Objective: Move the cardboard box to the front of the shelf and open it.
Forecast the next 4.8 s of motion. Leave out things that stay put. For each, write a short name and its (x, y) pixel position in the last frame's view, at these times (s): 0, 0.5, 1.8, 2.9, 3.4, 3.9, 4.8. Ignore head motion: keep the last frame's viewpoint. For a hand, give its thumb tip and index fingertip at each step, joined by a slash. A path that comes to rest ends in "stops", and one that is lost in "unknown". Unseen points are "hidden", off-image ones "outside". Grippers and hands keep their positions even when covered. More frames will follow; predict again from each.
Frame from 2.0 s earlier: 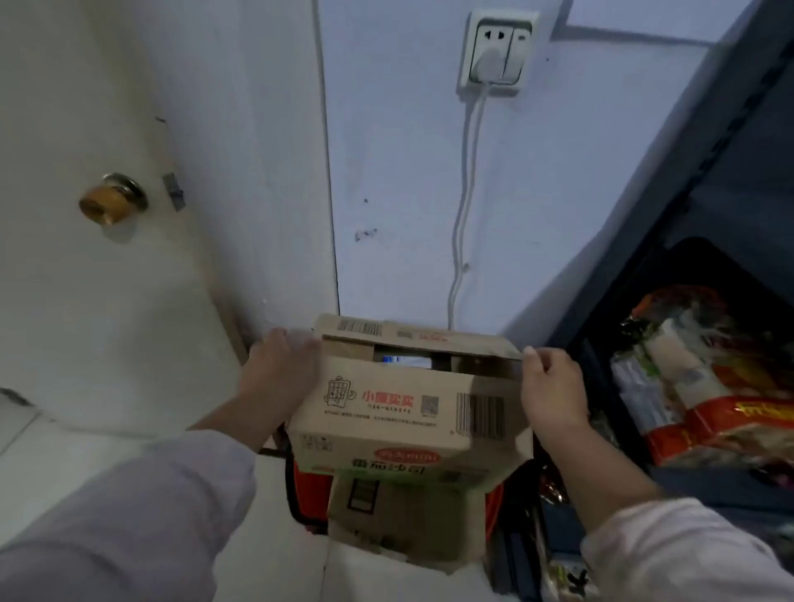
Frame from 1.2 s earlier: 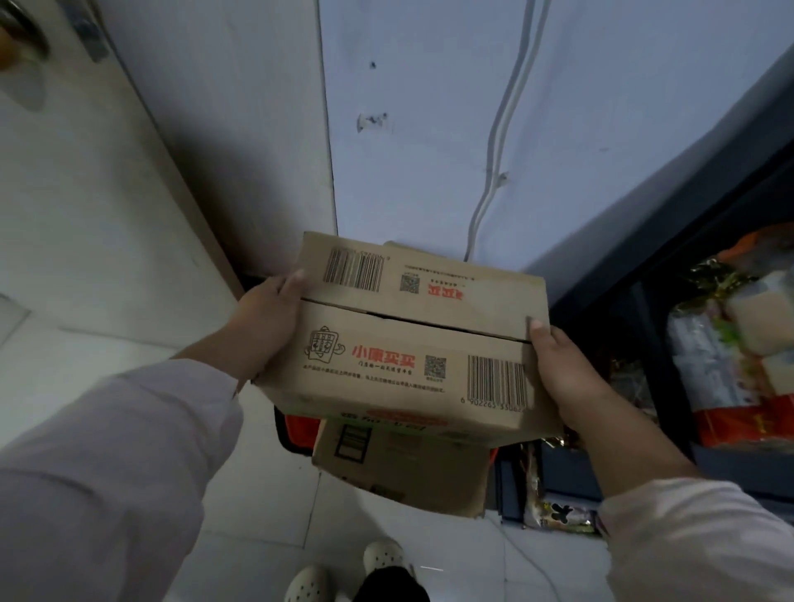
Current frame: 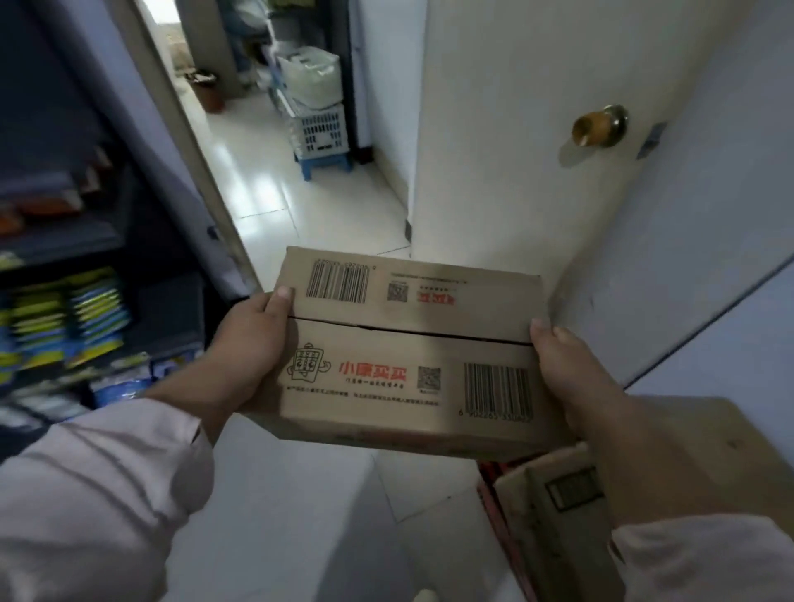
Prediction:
brown cardboard box: (409, 350) outside outside outside outside outside outside
left hand: (285, 282)/(301, 304) outside unknown
right hand: (537, 311)/(527, 327) (116, 347)/(133, 369) outside outside outside outside outside

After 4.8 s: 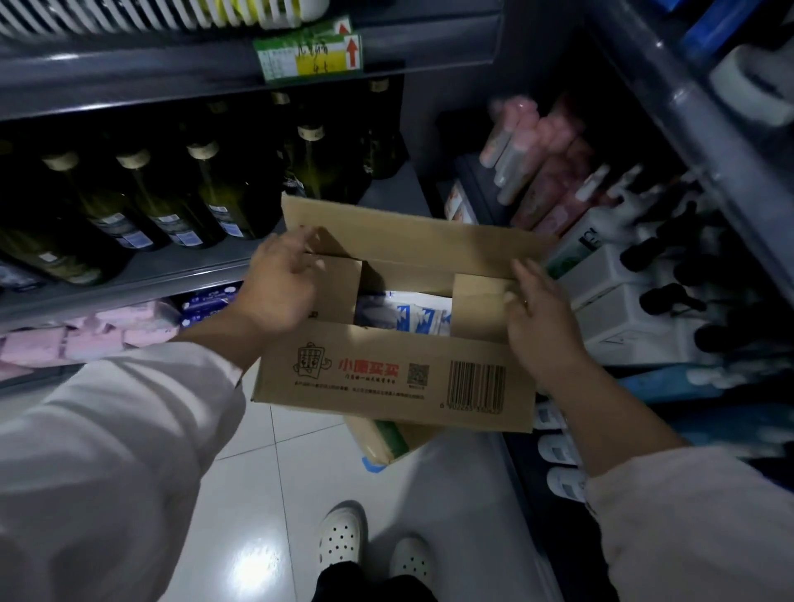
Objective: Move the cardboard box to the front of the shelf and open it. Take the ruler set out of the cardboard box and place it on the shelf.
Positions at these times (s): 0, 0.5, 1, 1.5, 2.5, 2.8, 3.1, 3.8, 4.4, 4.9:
brown cardboard box: (402, 323) (402, 328) (404, 326) (407, 359) (402, 354) (379, 349) (369, 353) (376, 346) (401, 349) (395, 344)
left hand: (318, 256)/(320, 225) (341, 262)/(330, 230) (379, 320)/(382, 320) (334, 445)/(333, 407) (347, 382)/(345, 333) (316, 374)/(330, 319) (207, 365)/(218, 330) (270, 373)/(260, 311) (421, 432)/(393, 367) (419, 434)/(386, 401)
right hand: (511, 289)/(516, 255) (476, 289)/(491, 260) (475, 328)/(473, 332) (478, 461)/(476, 413) (419, 407)/(422, 384) (373, 399)/(382, 379) (350, 388)/(359, 358) (370, 385)/(397, 355) (515, 397)/(545, 346) (513, 398)/(523, 388)

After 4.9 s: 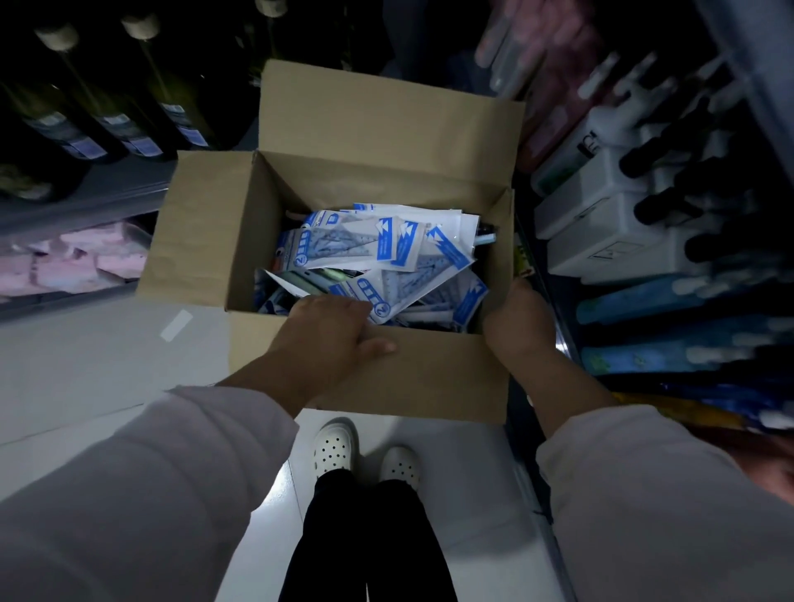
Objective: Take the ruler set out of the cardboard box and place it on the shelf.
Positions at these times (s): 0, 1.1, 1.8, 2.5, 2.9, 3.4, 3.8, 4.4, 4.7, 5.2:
brown cardboard box: (375, 254) (474, 237) stops
small stack of blue ruler set packets: (366, 242) (360, 229) (355, 210) outside hidden hidden hidden outside outside outside
blue and white ruler set packet: (412, 281) (375, 266) (352, 267) hidden hidden hidden hidden outside outside outside
left hand: (398, 340)/(367, 313) (350, 258)/(330, 231) (330, 228)/(304, 205) outside unknown
right hand: (496, 309)/(507, 300) (402, 228)/(397, 231) (387, 221)/(388, 211) outside unknown

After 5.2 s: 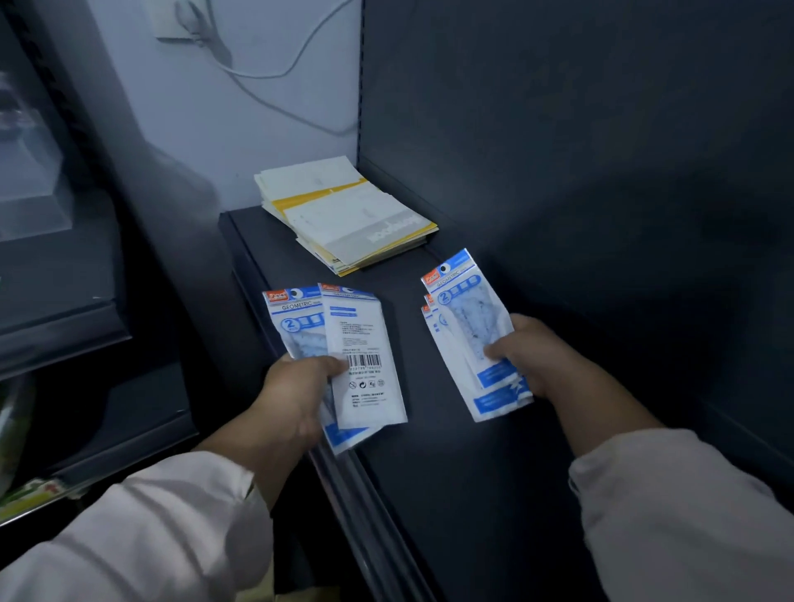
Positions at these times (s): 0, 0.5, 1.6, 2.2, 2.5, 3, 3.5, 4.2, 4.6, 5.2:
small stack of blue ruler set packets: (478, 335) (459, 324) (488, 322) stops
blue and white ruler set packet: (363, 355) (395, 349) (457, 345) (452, 328) hidden hidden hidden hidden hidden hidden
blue and white ruler set packet: (313, 354) (341, 350) (364, 373) (398, 356) (438, 352) (455, 340) stops
pair of blue ruler set packets: outside outside outside outside outside outside outside outside outside (49, 530)
left hand: (350, 365)/(345, 348) (383, 358)/(378, 342) (371, 364)/(374, 353) (405, 359)/(411, 347) (383, 366)/(364, 337) (267, 436)/(269, 380) outside outside outside outside
right hand: (485, 355)/(477, 331) (466, 358)/(460, 330) (465, 381)/(462, 355) (427, 371)/(421, 367) (462, 359)/(472, 345) (347, 392)/(358, 355) outside/(172, 588) outside outside outside

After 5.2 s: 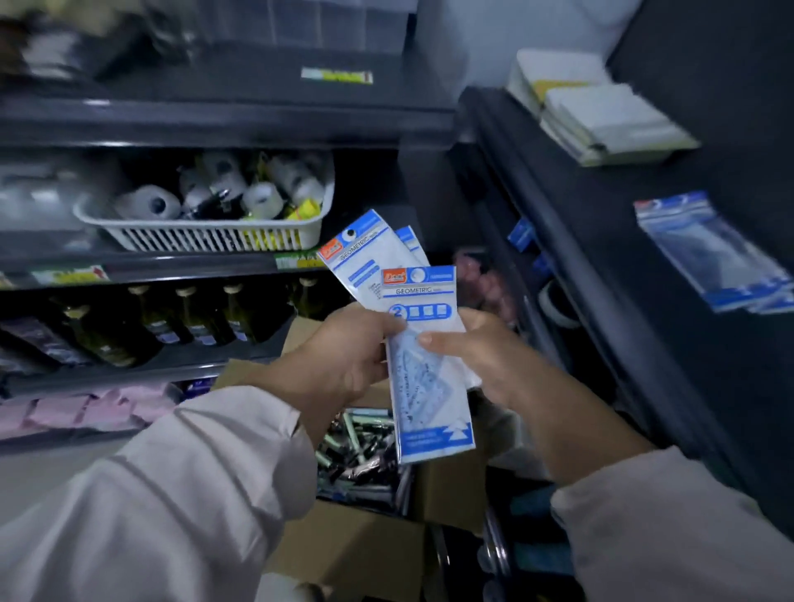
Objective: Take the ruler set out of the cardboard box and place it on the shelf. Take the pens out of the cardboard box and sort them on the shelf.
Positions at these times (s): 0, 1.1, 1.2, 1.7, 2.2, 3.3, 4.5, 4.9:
blue and white ruler set packet: (426, 365) (684, 264) (682, 273) (677, 258) stops
pair of blue ruler set packets: (378, 267) (559, 200) (557, 205) (636, 216) (611, 253) (616, 276) (652, 272) (652, 272)
left hand: (403, 325)/(412, 311) (607, 179)/(606, 174) (600, 187)/(600, 181) (649, 198)/(675, 190) (624, 201)/(623, 209) (674, 213)/(701, 186) (363, 349)/(361, 310) (296, 413)/(290, 407)
right hand: (417, 341)/(414, 324) (743, 289)/(745, 284) (741, 284)/(736, 281) (712, 189)/(666, 211) (664, 244)/(654, 234) (676, 264)/(676, 255) (416, 372)/(425, 342) (332, 432)/(343, 406)

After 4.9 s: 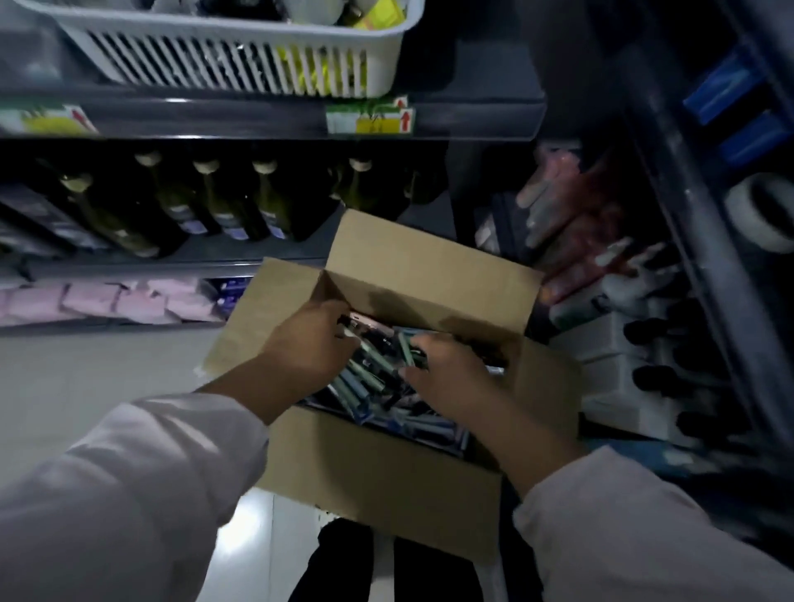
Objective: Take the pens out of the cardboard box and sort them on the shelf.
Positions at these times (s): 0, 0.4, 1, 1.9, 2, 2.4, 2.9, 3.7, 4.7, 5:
bunch of pastel and black pens: (360, 375) (347, 369) (344, 353) (363, 224) (377, 209) hidden hidden hidden hidden hidden
black gel pen: hidden hidden hidden (482, 398) (520, 406) outside hidden hidden hidden hidden
right hand: (399, 361)/(410, 328) (350, 371)/(373, 343) (351, 385)/(359, 361) (384, 312)/(379, 258) (388, 305)/(387, 233) (710, 395)/(693, 235) unknown

